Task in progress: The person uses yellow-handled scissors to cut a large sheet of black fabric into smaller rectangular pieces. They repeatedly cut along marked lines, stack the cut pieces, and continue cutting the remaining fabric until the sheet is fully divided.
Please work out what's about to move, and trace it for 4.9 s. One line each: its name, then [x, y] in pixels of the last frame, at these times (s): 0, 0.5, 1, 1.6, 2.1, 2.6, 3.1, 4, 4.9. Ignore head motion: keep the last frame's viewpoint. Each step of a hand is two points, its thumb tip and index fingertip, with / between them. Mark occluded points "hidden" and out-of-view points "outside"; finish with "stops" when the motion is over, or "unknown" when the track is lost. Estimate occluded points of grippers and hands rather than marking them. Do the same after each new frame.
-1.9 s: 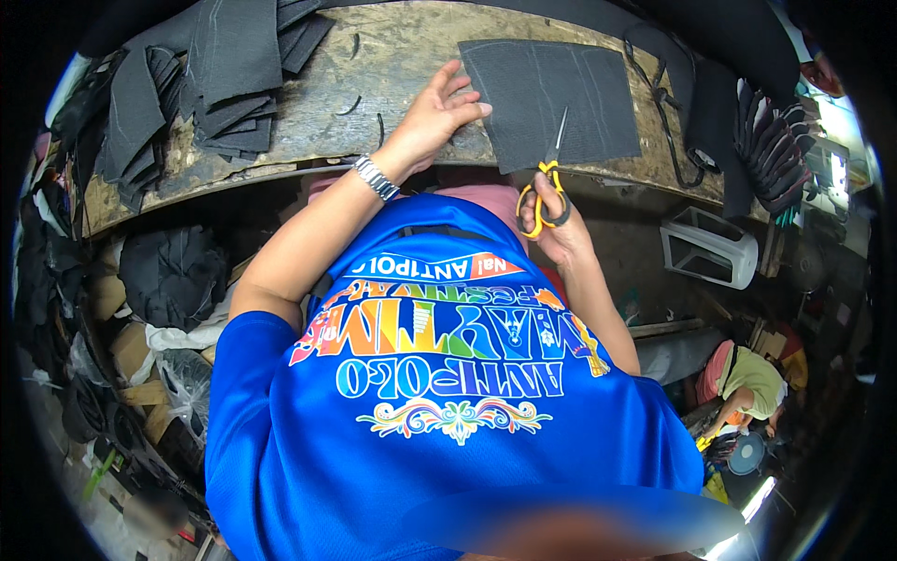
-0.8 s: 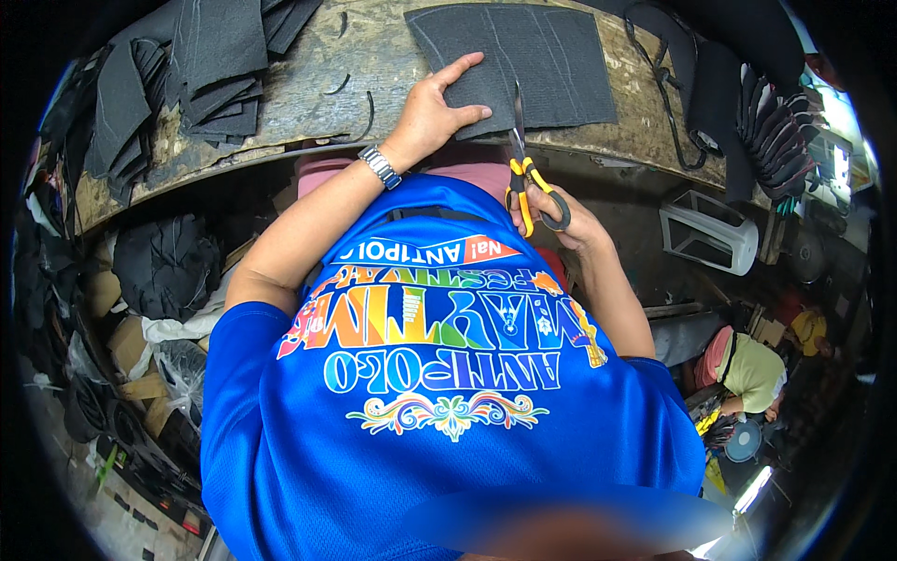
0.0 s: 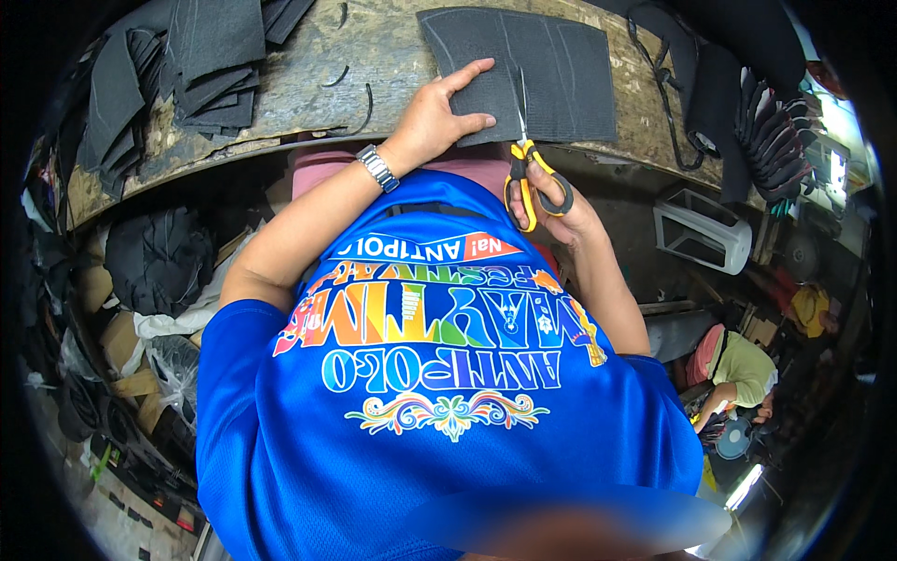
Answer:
yellow-handled scissors: [526, 149] [522, 138] [519, 119] [517, 94] [500, 83] [496, 67] [528, 75] [525, 122] [518, 166]
chalk-marked black fabric sheet: [521, 76] [517, 71] [516, 80] [516, 78] [498, 70] [516, 73] [520, 69] [527, 73] [477, 63]
black fabric piece with chalk outline: hidden hidden hidden hidden hidden [446, 87] [277, 13] [205, 28] [205, 28]
left hand: [488, 119]/[489, 62] [485, 123]/[485, 63] [482, 132]/[485, 71] [479, 135]/[484, 71] [464, 127]/[458, 56] [459, 142]/[457, 66] [263, 36]/outside [469, 64]/[449, 29] [454, 95]/[463, 42]
right hand: [530, 160]/[521, 197] [528, 151]/[518, 186] [518, 129]/[511, 164] [511, 109]/[505, 126] [502, 93]/[488, 113] [500, 76]/[489, 96] [520, 88]/[511, 113] [517, 128]/[508, 154] [522, 194]/[507, 207]

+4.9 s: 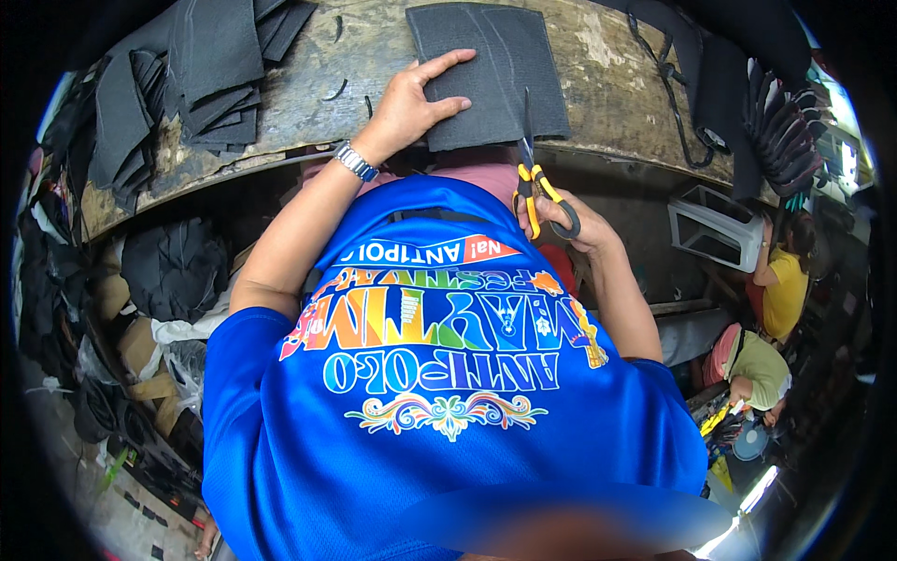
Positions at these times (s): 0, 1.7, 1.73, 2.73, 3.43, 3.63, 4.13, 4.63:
yellow-handled scissors: [530, 173] [530, 132] [531, 128] [574, 83] [578, 118] [592, 113] [570, 75] [512, 125]
chalk-marked black fabric sheet: [488, 74] [500, 101] [505, 103] [521, 93] [524, 97] [522, 100] [464, 72] [400, 93]
black fabric piece with chalk line: hidden hidden hidden [327, 33] [216, 58] stops
left hand: [467, 105]/[473, 54] [481, 138]/[487, 73] [482, 140]/[490, 75] [368, 50]/[376, 1] [506, 79]/[481, 30] [508, 77]/[493, 37] [455, 47]/outside [414, 77]/[433, 48]
right hand: [534, 200]/[520, 212] [525, 149]/[519, 172] [526, 145]/[518, 164] [556, 101]/[553, 121] [558, 134]/[558, 154] [567, 132]/[573, 147] [550, 100]/[562, 117] [511, 161]/[505, 161]

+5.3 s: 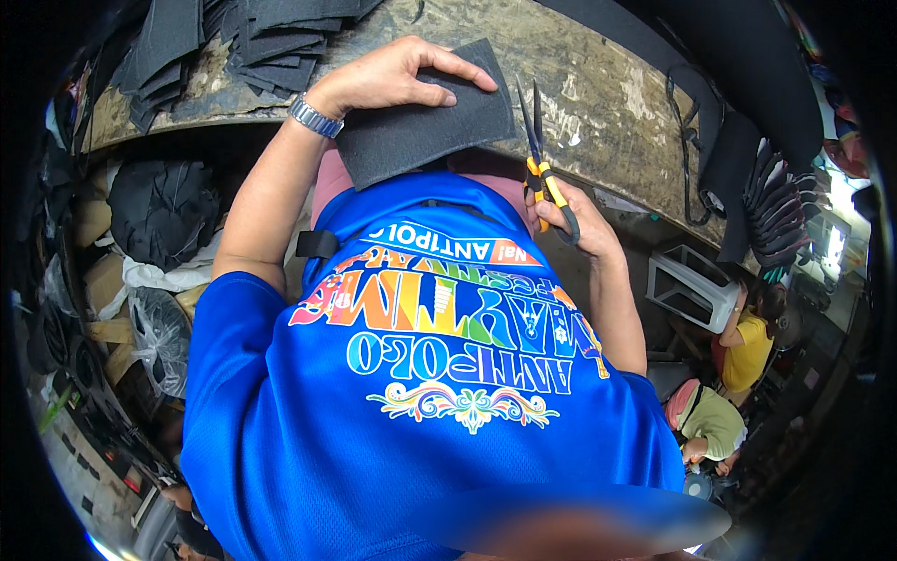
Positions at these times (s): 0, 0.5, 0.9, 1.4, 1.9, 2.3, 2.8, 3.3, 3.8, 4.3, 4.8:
yellow-handled scissors: [538, 167] [527, 172] [528, 163] [605, 111] [576, 116] [536, 155] [532, 144] [529, 133] [538, 130] [575, 110] [645, 112]
chalk-marked black fabric sheet: [428, 119] [432, 141] [435, 150] [500, 143] [506, 66] [476, 49] [470, 48] [479, 57] [485, 72] [461, 81] [295, 80]
left hand: [453, 104]/[491, 87] [458, 123]/[508, 106] [465, 134]/[509, 126] [532, 113]/[555, 104] [511, 99]/[519, 46] [478, 77]/[482, 19] [475, 72]/[474, 15] [481, 91]/[487, 30] [487, 118]/[490, 49] [466, 118]/[463, 56] [320, 113]/[283, 75]
right hand: [529, 205]/[528, 202] [512, 205]/[517, 210] [512, 194]/[519, 205] [547, 134]/[554, 116] [523, 143]/[520, 140] [522, 188]/[515, 187] [519, 177]/[519, 183] [519, 163]/[516, 178] [525, 153]/[511, 180] [549, 138]/[558, 148] [592, 92]/[625, 63]

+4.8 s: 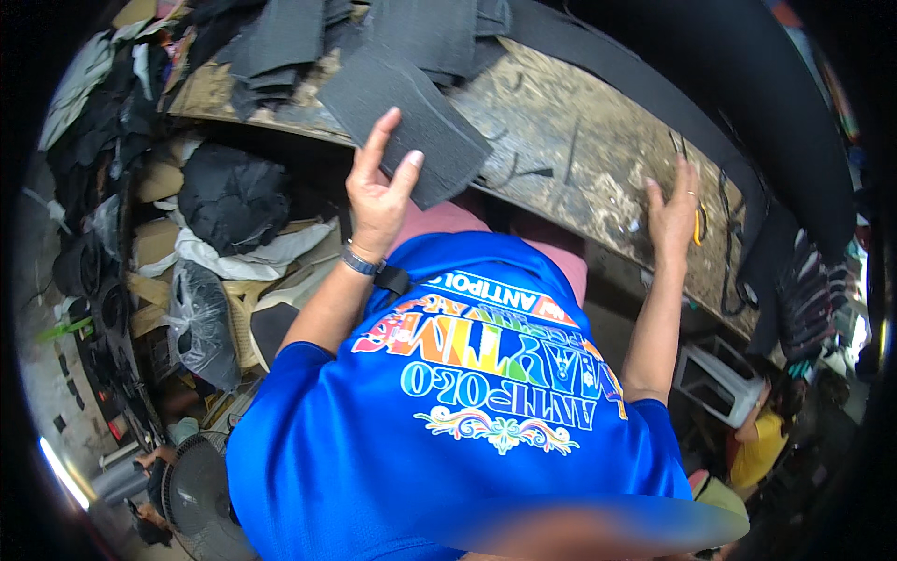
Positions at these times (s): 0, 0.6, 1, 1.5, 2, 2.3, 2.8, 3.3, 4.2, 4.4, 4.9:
chalk-marked black fabric sheet: [406, 123] [397, 138] [347, 149] [335, 127] [243, 172] [220, 155] [588, 139] [550, 145] hidden hidden hidden
black fabric piece with chalk line: [425, 28] [425, 28] [413, 34] [438, 42] [591, 50] [452, 231] [579, 201] [571, 201] [557, 184] [552, 159] [557, 158]
left hand: [418, 157]/[392, 114] [414, 197]/[406, 136] [356, 189]/[363, 165] [355, 162]/[353, 141] [277, 178]/[266, 168] [256, 160]/[242, 151] [560, 171]/[569, 144] [552, 141]/[574, 124] [554, 135]/[560, 111] [539, 93]/[543, 74] [540, 95]/[539, 74]
right hand: [650, 179]/[682, 154] [481, 61]/[464, 47] [440, 20]/[422, 11] [430, 12]/[428, 9] [608, 67]/[600, 44] [481, 218]/[479, 208] [612, 201]/[620, 195] [602, 187]/[607, 186] [585, 166]/[590, 168] [584, 168]/[587, 166] [589, 180]/[597, 165]

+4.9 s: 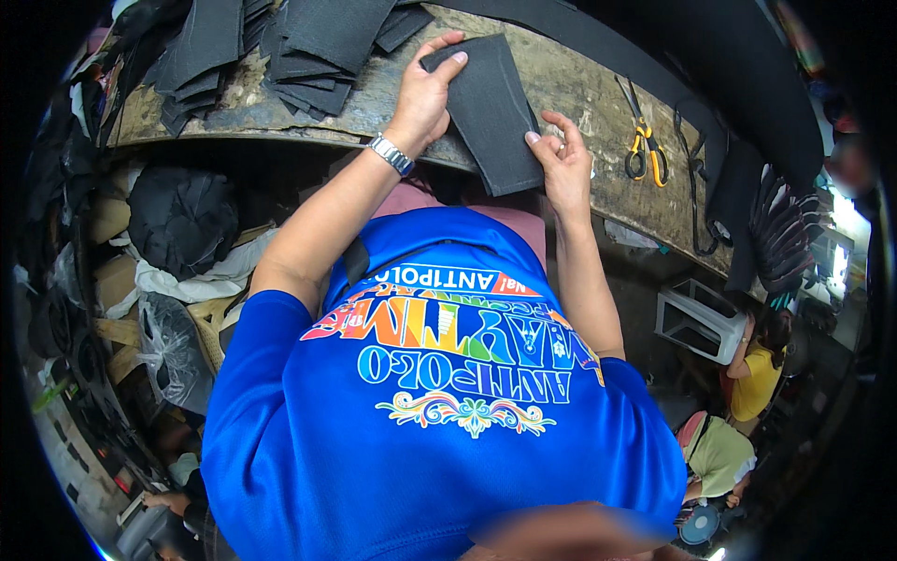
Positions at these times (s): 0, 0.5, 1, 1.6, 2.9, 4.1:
black fabric piece with chalk outline: hidden hidden outside outside [498, 96] [465, 97]
black fabric piece with chalk line: [488, 115] [571, 136] [593, 142] stops
black fabric piece: hidden [188, 30] [188, 30] [186, 25] [461, 162] hidden
left hand: [464, 56]/[461, 36] [487, 71]/[493, 54] [240, 39]/[231, 5] [245, 18]/[217, 4] [450, 72]/[473, 45] [438, 58]/[446, 42]
right hand: [528, 136]/[536, 120] [609, 149]/[613, 136] [401, 26]/[373, 7] outside [542, 86]/[557, 87] [507, 99]/[502, 81]

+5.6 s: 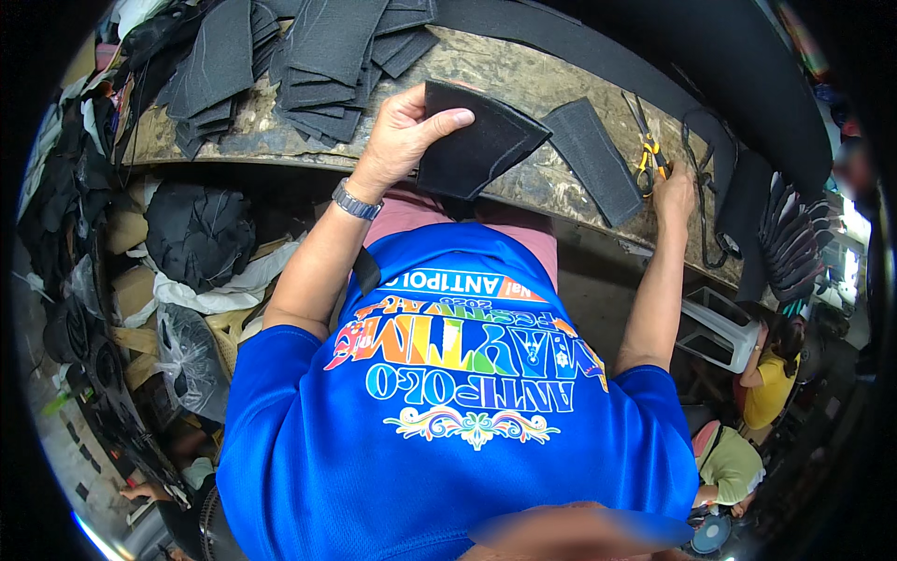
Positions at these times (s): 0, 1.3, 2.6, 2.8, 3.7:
black fabric piece with chalk outline: [476, 140] [596, 157] hidden hidden hidden
black fabric piece: [219, 59] [219, 59] [228, 51] [227, 55] [313, 74]
black fabric piece: [336, 35] [336, 35] [333, 34] [331, 37] [470, 129]
left hand: [462, 118]/[469, 93] [536, 138]/[555, 121] [248, 88]/[239, 43] [242, 96]/[240, 46] [297, 86]/[315, 66]
right hand: [660, 173]/[672, 166] [614, 152]/[613, 141] [361, 20]/[316, 17] [364, 14]/[316, 18] [530, 115]/[533, 91]

